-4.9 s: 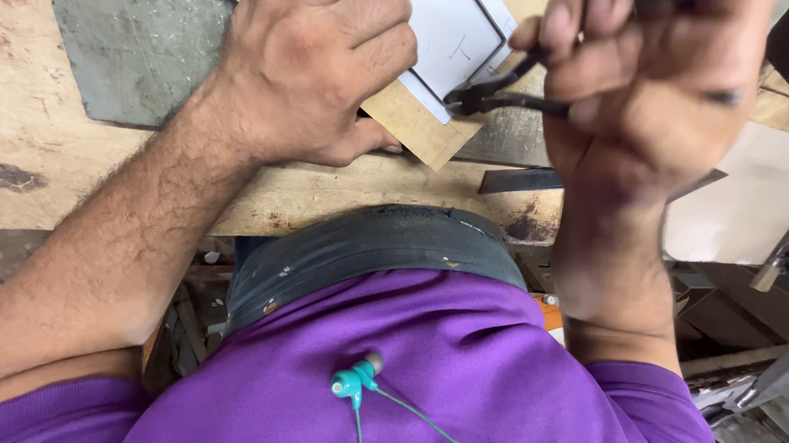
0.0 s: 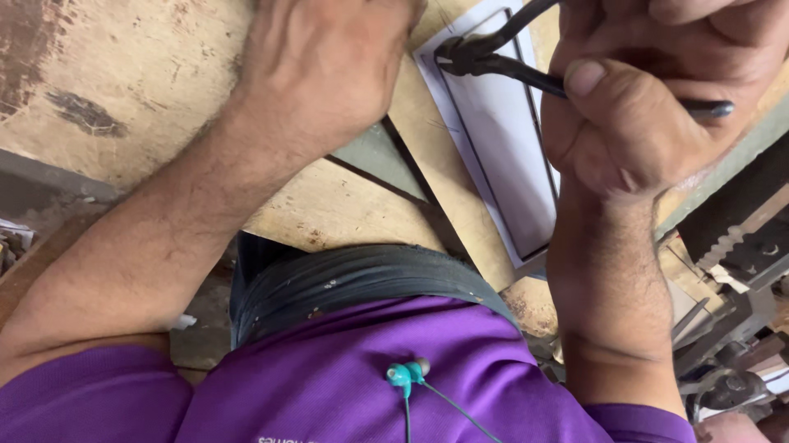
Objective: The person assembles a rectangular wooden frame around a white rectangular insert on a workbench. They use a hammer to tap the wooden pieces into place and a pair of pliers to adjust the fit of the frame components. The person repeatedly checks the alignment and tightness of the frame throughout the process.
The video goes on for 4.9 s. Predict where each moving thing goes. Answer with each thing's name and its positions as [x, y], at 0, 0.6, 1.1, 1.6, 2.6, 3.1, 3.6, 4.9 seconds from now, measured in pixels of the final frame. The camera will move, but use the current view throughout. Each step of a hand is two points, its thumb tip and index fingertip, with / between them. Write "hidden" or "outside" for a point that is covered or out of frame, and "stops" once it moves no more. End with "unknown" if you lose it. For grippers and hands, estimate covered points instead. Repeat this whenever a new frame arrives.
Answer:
plywood board with white paper and steel frame: [493, 141] [493, 141] [493, 141] [493, 141] [493, 141] [493, 141] [493, 141] [498, 119]
black pliers: [524, 55] [513, 39] [515, 39] [535, 34] outside outside [690, 35] [700, 111]
right hand: [593, 75]/outside [577, 37]/outside [604, 32]/outside [624, 46]/outside [683, 14]/[726, 4] outside/[641, 17] [778, 43]/[771, 70] [650, 177]/[689, 172]

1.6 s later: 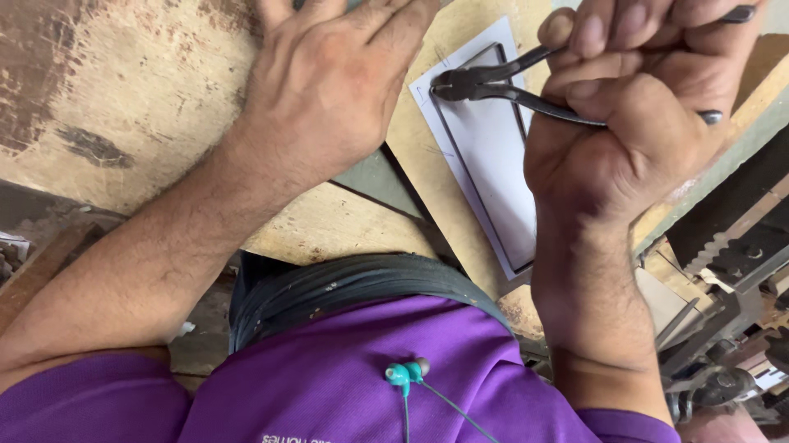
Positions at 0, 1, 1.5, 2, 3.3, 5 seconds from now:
plywood board with white paper and steel frame: [488, 150] [488, 150] [488, 150] [488, 150] [492, 138] [469, 188]
black pliers: [524, 81] [582, 49] [583, 43] [668, 80] [683, 133] [683, 133]
long wooden block: hidden hidden hidden hidden [680, 176] [588, 309]
right hand: [608, 85]/[688, 18] [661, 61]/[699, 55] outside/[623, 59] [750, 82]/[744, 106] [639, 189]/[675, 184] [655, 299]/[690, 302]

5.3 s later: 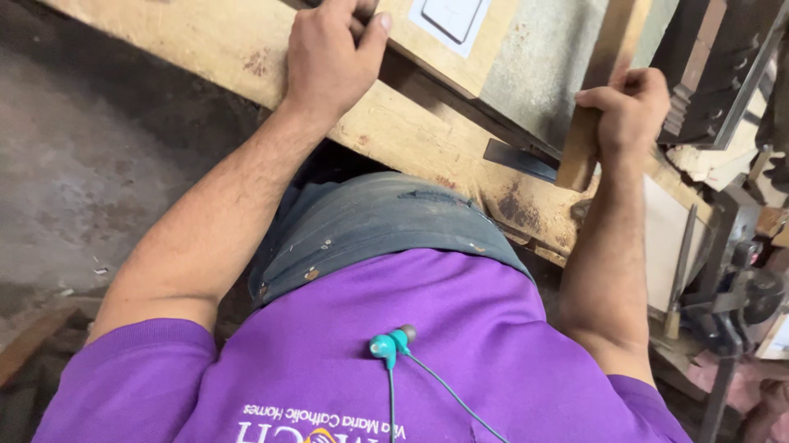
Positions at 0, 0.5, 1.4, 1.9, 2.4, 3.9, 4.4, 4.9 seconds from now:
plywood board with white paper and steel frame: [450, 31] outside outside outside [459, 23] outside outside outside
long wooden block: [604, 86] [609, 66] stops
left hand: [381, 18]/[370, 18] [383, 18]/outside [392, 65]/[391, 52] [388, 85]/[388, 59] [402, 85]/[405, 38] outside outside outside
right hand: [590, 90]/[620, 84] [494, 79]/[513, 59] [469, 115]/[471, 101] [456, 128]/[463, 115] [476, 116]/[485, 78] [522, 94]/[542, 67] [489, 103]/[517, 66] [492, 102]/[517, 70]

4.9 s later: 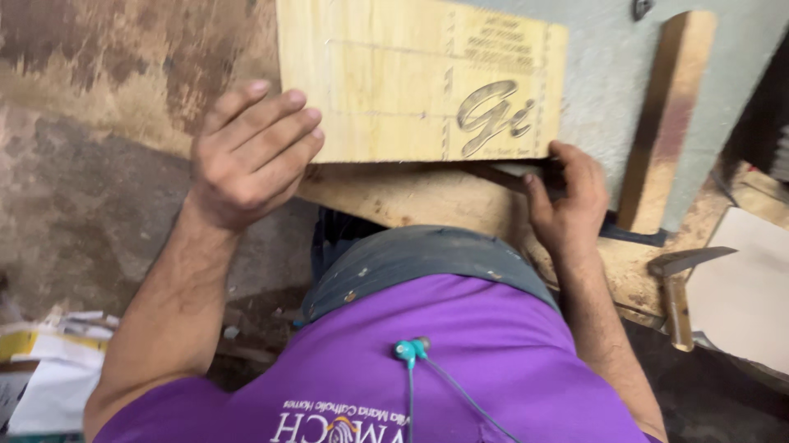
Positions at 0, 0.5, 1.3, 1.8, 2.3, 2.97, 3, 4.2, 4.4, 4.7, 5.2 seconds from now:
plywood board with white paper and steel frame: [422, 79] [425, 37] [421, 82] [426, 92] [432, 83] [409, 87] [413, 86] [446, 130] stops
left hand: [313, 133]/[319, 133] [311, 37]/[297, 42] [329, 121]/[312, 108] [340, 133]/[320, 116] [356, 127]/[337, 108] [362, 136]/[348, 127] [366, 137]/[352, 127] [704, 279]/[705, 258] [741, 323]/[750, 307] [737, 319]/[738, 299] [705, 289]/[705, 271]
right hand: [532, 176]/[555, 147] [558, 164]/[576, 145] [543, 158]/[556, 149] [543, 156]/[555, 150] [545, 156]/[555, 150] [551, 181]/[562, 171] [550, 188]/[561, 178] [778, 364]/outside outside outside outside

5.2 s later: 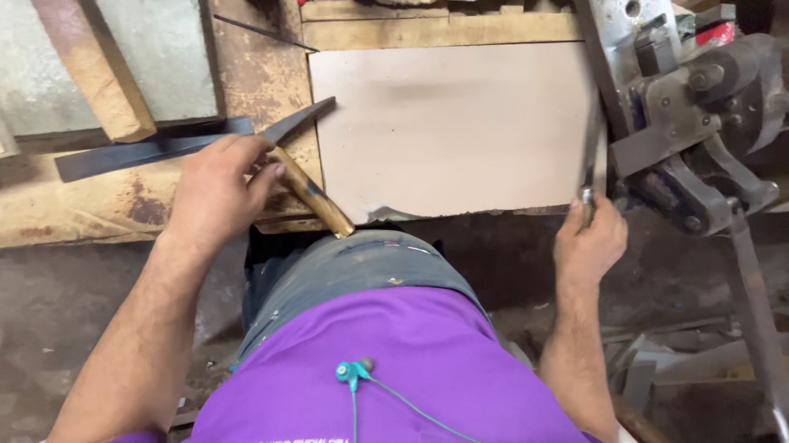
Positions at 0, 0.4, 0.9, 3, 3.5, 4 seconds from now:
black pliers: hidden hidden hidden hidden [108, 5] [329, 80]
wooden-handled hammer: [296, 175] [285, 169] [314, 151] [496, 146] stops
metal file with wooden handle: [590, 160] [597, 142] [585, 159] stops
thin dark metal rod: [265, 33] [265, 33] [265, 33] [223, 47] [258, 87] [258, 87]
left hand: [279, 168]/[265, 149] [270, 171]/[250, 131] [309, 144]/[287, 107] unknown
right hand: [573, 200]/[592, 193] [565, 166]/[590, 155] [304, 192]/[325, 158] [236, 78]/[248, 89] [211, 122]/[213, 75] [338, 122]/[349, 101]

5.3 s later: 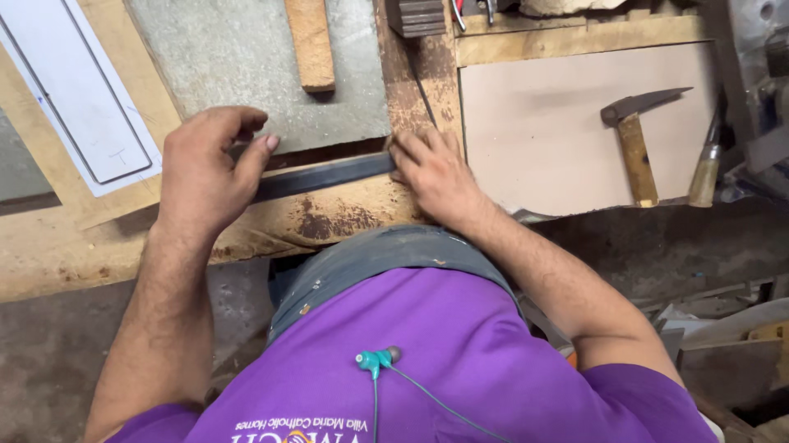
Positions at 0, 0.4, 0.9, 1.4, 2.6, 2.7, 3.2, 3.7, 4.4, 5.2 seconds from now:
plywood board with white paper and steel frame: [76, 98] [76, 98] [76, 98] [61, 84] [180, 156] [192, 150] [122, 114] [128, 57] [153, 79] [156, 77]
dark flat steel strip: [320, 176] [351, 195] [490, 13] outside hidden hidden hidden hidden hidden hidden
left hand: [277, 139]/[264, 122] [312, 189]/[303, 168] [236, 169]/[219, 158] [46, 152]/[23, 150] [116, 192]/[124, 189] [125, 185]/[131, 183] [132, 202]/[125, 161] [97, 181]/[93, 135] [139, 183]/[122, 162] [149, 186]/[117, 158]
right hand: [391, 176]/[394, 146] [405, 191]/[400, 174] [501, 100]/[500, 105] [494, 90]/[494, 78] [381, 203]/[380, 198] [383, 201]/[381, 195] [378, 201]/[377, 194] [368, 190]/[372, 184] [368, 182]/[372, 181] [370, 180]/[374, 180]

